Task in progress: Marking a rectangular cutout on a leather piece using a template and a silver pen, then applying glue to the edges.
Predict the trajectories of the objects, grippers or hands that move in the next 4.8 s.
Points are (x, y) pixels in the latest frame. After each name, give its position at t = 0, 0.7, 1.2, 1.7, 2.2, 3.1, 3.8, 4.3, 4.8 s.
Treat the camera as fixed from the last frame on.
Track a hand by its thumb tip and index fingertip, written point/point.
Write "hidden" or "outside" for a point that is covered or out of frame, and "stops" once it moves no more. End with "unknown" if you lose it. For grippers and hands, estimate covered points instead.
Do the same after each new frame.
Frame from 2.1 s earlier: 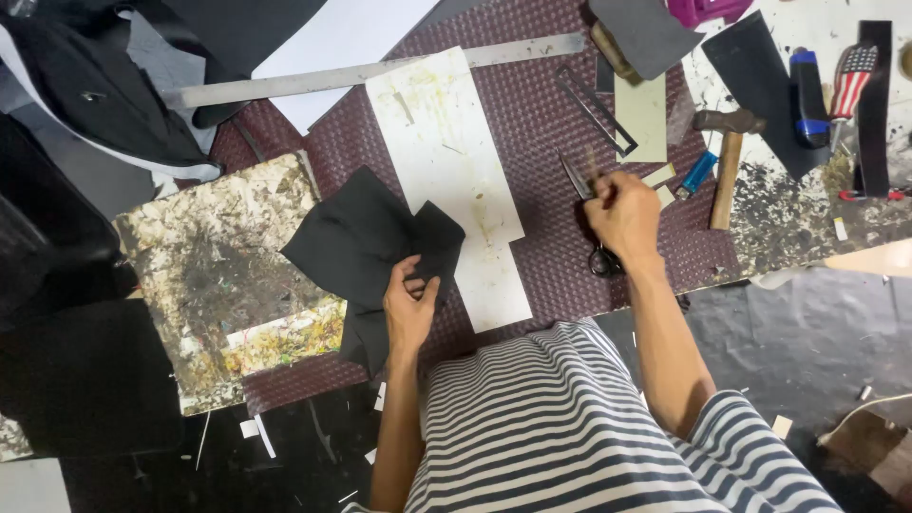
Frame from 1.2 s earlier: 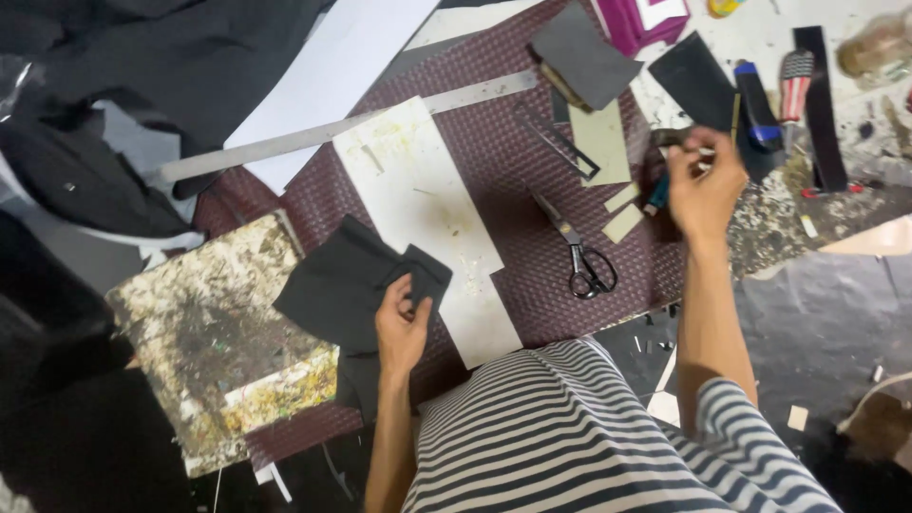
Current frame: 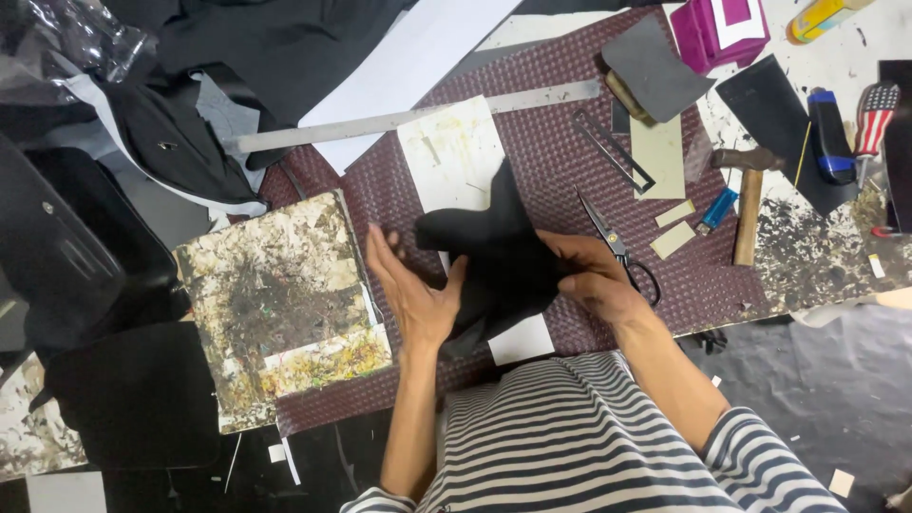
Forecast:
black fabric piece: (496, 264) (529, 252) (535, 258) (448, 251) (336, 379) (361, 272) (357, 252) (355, 252) (313, 261)
left hand: (465, 258)/(373, 224) (412, 232)/(425, 230) (446, 253)/(448, 218) (302, 238)/(290, 195) unknown
right hand: (560, 292)/(545, 279) (673, 127)/(678, 123) (627, 181)/(616, 170) (573, 174)/(561, 191) (454, 312)/(448, 320) (510, 305)/(520, 295) (512, 300)/(534, 300) (475, 311)/(472, 304) (460, 334)/(453, 317)

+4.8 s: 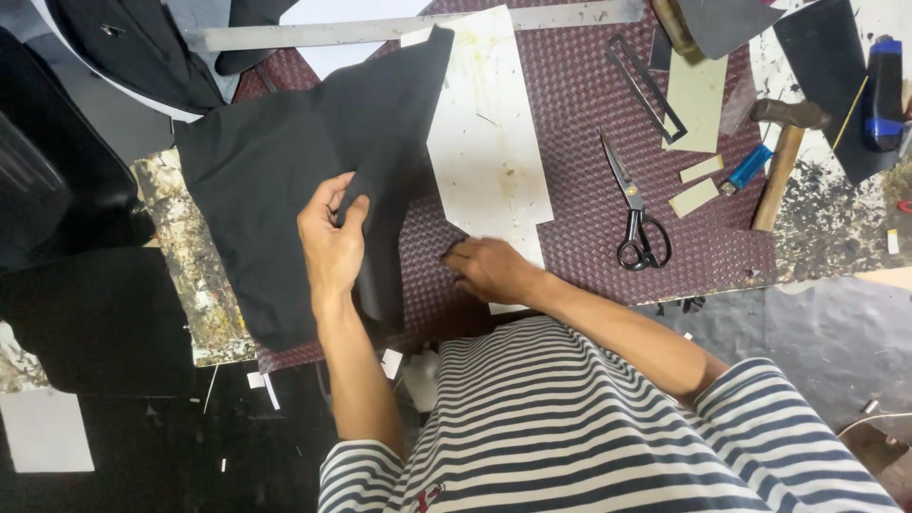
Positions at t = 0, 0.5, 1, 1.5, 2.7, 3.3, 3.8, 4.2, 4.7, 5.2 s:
black fabric piece: (299, 192) (352, 199) (369, 197) (377, 208) stops
slotted rectangular template: (646, 90) (646, 90) (654, 86) (529, 151) (560, 190) (567, 184) (549, 170) (531, 172) (561, 204) (560, 190)
left hand: (364, 200)/(360, 176) (515, 238)/(516, 226) (507, 236)/(513, 225) (506, 178)/(465, 120) (548, 203)/(543, 165) (555, 216)/(533, 166) (454, 188)/(469, 136) (543, 208)/(467, 127) (532, 216)/(556, 170) (519, 198)/(501, 163)
right hand: (458, 283)/(452, 265) (601, 199)/(609, 183) (655, 144)/(673, 135) (595, 209)/(584, 201) (568, 181)/(583, 156) (583, 172)/(593, 159) (619, 159)/(614, 150) (578, 223)/(572, 211) (566, 195)/(577, 184) (577, 180)/(605, 148)

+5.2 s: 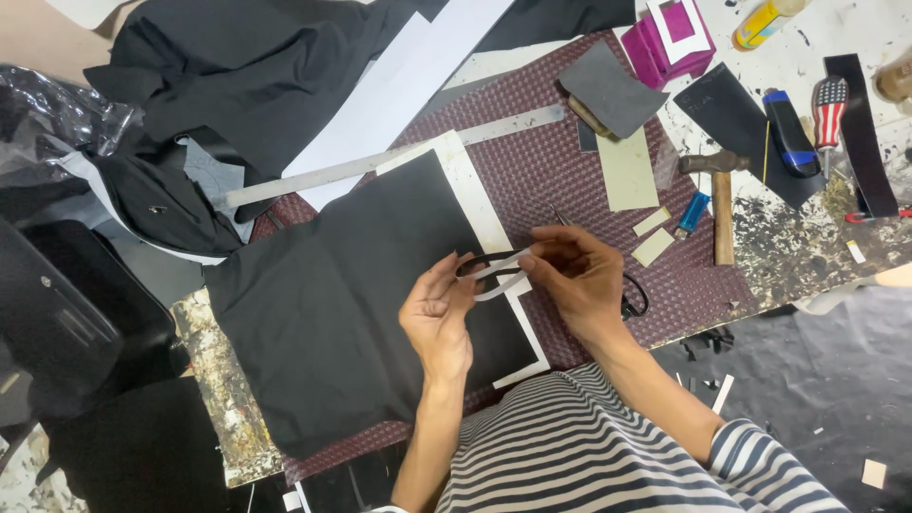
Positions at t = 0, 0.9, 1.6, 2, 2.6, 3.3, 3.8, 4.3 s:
slotted rectangular template: (493, 272) (495, 277) (502, 279) (505, 272) (504, 263) (504, 310) (493, 303) (495, 304)
left hand: (474, 281)/(455, 256) (464, 280)/(426, 263) (469, 281)/(422, 267) (470, 277)/(437, 260) (497, 286)/(445, 240) (506, 298)/(488, 260) (485, 292)/(455, 263) (485, 290)/(466, 266)
right hand: (512, 260)/(531, 231) (519, 260)/(540, 230) (528, 260)/(548, 228) (529, 256)/(549, 231) (538, 246)/(563, 226) (505, 301)/(514, 254) (507, 290)/(519, 247) (502, 290)/(518, 241)

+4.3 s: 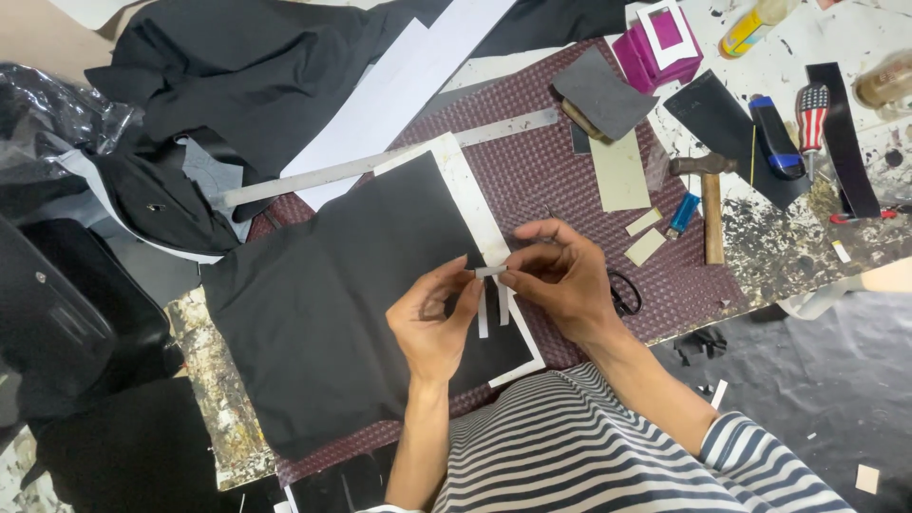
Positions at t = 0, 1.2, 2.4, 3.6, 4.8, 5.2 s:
slotted rectangular template: (492, 295) (496, 300) (498, 250) (510, 241) (488, 329) (493, 323)
left hand: (482, 281)/(464, 258) (489, 279)/(488, 271) (505, 283)/(460, 244) (499, 277)/(457, 240) (481, 357)/(473, 337) (485, 349)/(484, 328)
right hand: (498, 281)/(515, 234) (496, 283)/(512, 235) (524, 234)/(556, 193) (548, 228)/(577, 194) (522, 343)/(512, 310) (531, 314)/(524, 296)

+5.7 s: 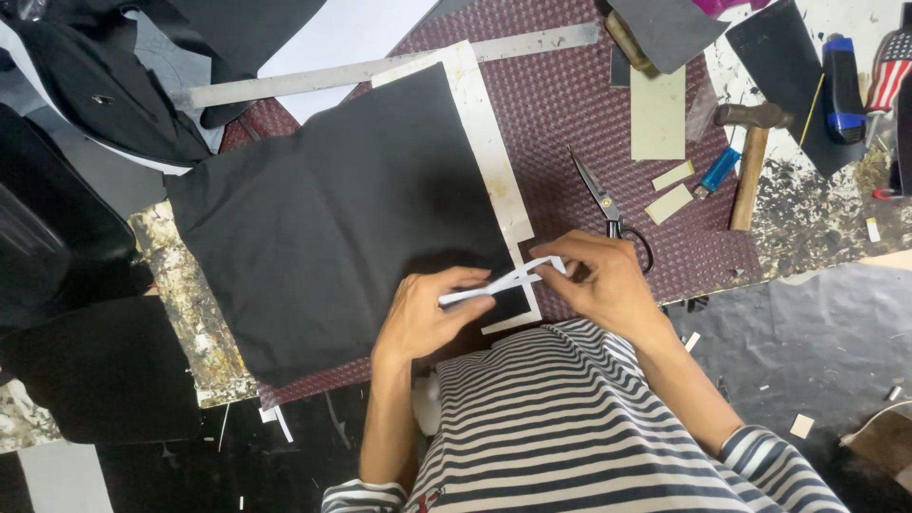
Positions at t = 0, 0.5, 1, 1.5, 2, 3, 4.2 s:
slotted rectangular template: (504, 281) (491, 284) (457, 225) (456, 200) stops
left hand: (491, 300)/(489, 276) (474, 279)/(471, 267) (433, 173)/(419, 156) (459, 212)/(440, 173) stops
right hand: (536, 273)/(529, 260) (523, 279)/(520, 271) (491, 261)/(493, 256) (476, 248)/(483, 244) (478, 252)/(476, 234) stops

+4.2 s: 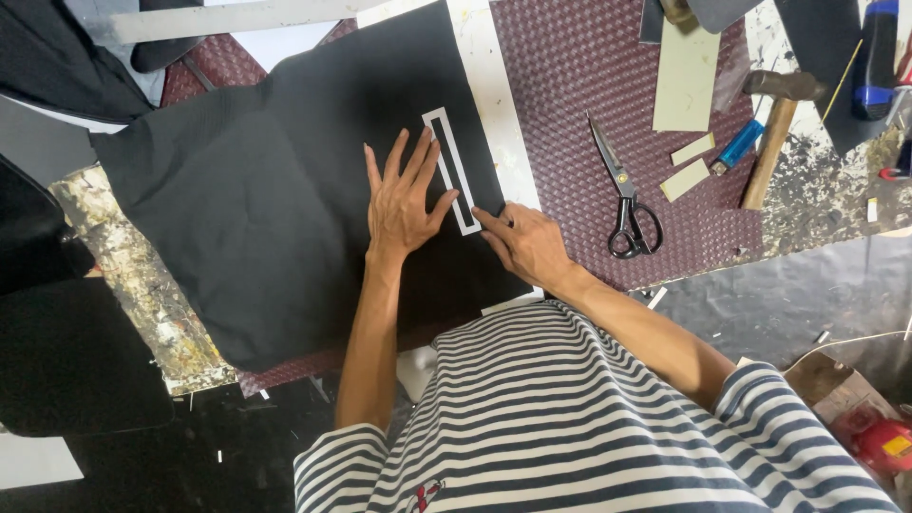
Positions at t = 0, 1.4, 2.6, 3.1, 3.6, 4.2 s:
grey leather square: (720, 11) (720, 11) outside (650, 29) (911, 16) (792, 6)
small tub of amber glue: (678, 14) (678, 14) (686, 4) (614, 57) (639, 39) outside
left hand: (463, 189)/(440, 142) (463, 196)/(446, 134) (486, 221)/(463, 112) (601, 94)/(602, 2) (625, 102)/(612, 2) (625, 60)/outside
right hand: (486, 232)/(476, 213) (474, 215)/(463, 184) (713, 48)/outside (600, 97)/(601, 84) outside outside

